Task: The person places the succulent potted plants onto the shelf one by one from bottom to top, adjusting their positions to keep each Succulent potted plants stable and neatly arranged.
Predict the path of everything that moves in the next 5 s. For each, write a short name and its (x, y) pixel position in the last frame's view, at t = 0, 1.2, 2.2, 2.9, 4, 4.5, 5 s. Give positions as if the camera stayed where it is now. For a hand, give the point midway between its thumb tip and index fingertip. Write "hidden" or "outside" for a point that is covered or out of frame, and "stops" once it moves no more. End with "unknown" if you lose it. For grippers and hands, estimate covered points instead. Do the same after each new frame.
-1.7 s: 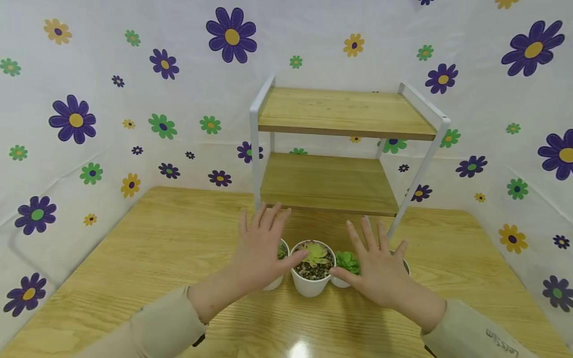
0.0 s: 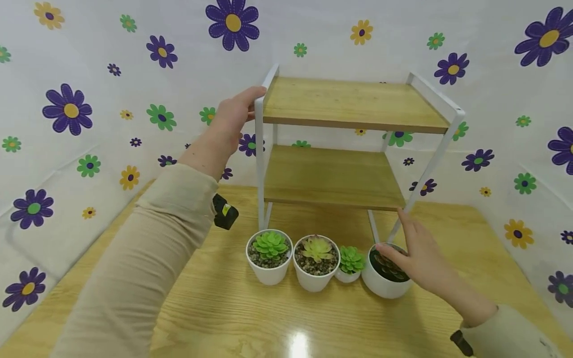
reddish succulent in wide round white pot: (386, 273) (394, 262) (306, 169) (296, 166) stops
right hand: (371, 223) (382, 253) (304, 163) (295, 158) (357, 196) (360, 249) (344, 261)

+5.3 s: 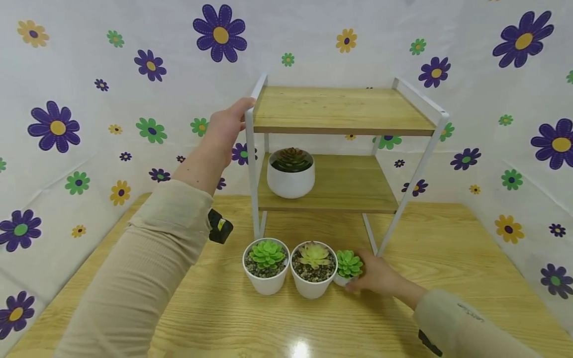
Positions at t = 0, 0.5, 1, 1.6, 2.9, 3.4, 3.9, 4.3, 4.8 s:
small green succulent in tiny white pot: (347, 267) (350, 267) (365, 258) (372, 227) (354, 176) stops
right hand: (335, 264) (338, 263) (352, 256) (358, 226) (343, 183) (345, 180) (352, 185) (358, 203) (354, 234)

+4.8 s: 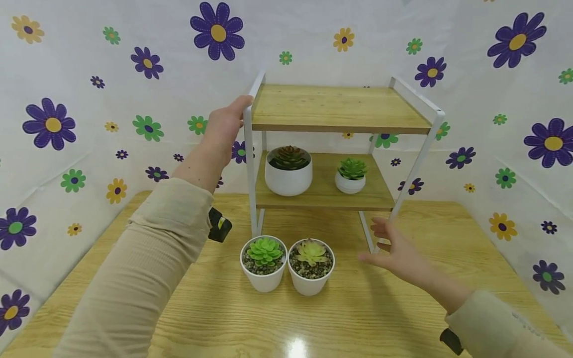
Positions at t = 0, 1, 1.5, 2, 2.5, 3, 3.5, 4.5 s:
yellow-green succulent in tapered white pot: (311, 266) (311, 266) (311, 266) (311, 267) (312, 270) (327, 254) (346, 210) (328, 79)
right hand: (351, 231) (332, 258) (317, 261) (306, 258) (307, 260) (321, 245) (340, 202) (319, 77)

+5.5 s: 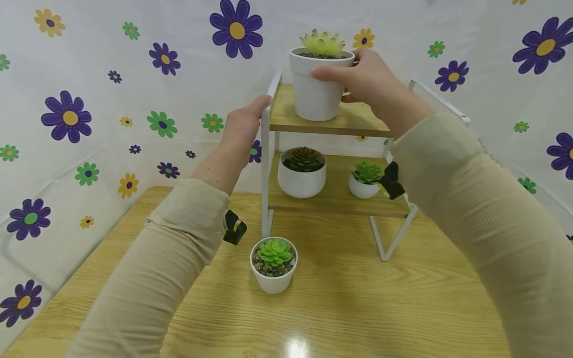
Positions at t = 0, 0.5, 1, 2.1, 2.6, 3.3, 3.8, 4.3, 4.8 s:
bright green succulent in tapered white pot: (274, 265) (274, 265) (274, 265) (274, 264) (277, 265) (327, 260) (368, 252) (401, 226) (443, 165)
right hand: (316, 73) (329, 106) (321, 209) (277, 252) (273, 255) (319, 251) (356, 242) (388, 213) (431, 151)

